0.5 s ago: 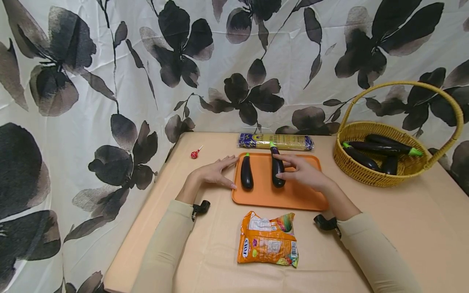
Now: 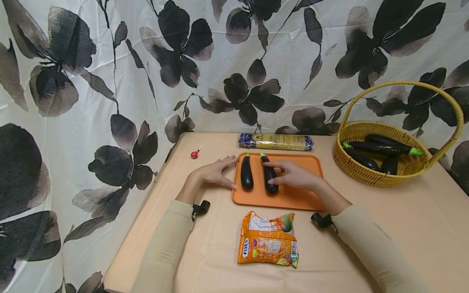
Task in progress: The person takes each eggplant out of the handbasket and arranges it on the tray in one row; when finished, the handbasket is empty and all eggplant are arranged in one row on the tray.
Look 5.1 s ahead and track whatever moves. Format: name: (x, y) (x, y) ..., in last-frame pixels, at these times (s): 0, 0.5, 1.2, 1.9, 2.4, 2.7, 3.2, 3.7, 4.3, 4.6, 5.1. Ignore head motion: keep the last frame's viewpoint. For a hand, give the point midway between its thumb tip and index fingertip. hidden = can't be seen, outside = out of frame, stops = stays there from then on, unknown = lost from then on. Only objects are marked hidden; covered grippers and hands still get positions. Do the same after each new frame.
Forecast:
dark purple eggplant with green stem: (270, 175) (263, 175) (256, 176) stops
right hand: (265, 172) (257, 172) (253, 172) (252, 172) (252, 172) (255, 169) (274, 157) (290, 150) (326, 135) (343, 133) (356, 138)

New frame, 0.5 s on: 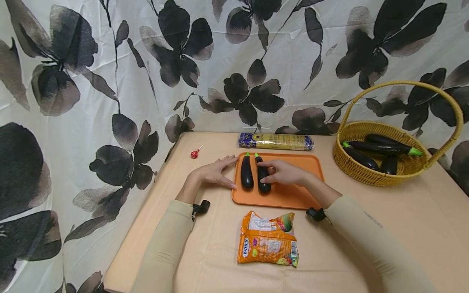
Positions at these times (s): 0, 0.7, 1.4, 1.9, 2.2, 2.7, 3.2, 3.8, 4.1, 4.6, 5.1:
right hand: (257, 172) (253, 172) (252, 172) (252, 172) (255, 168) (274, 157) (290, 150) (326, 135) (343, 133) (355, 138) (358, 145)

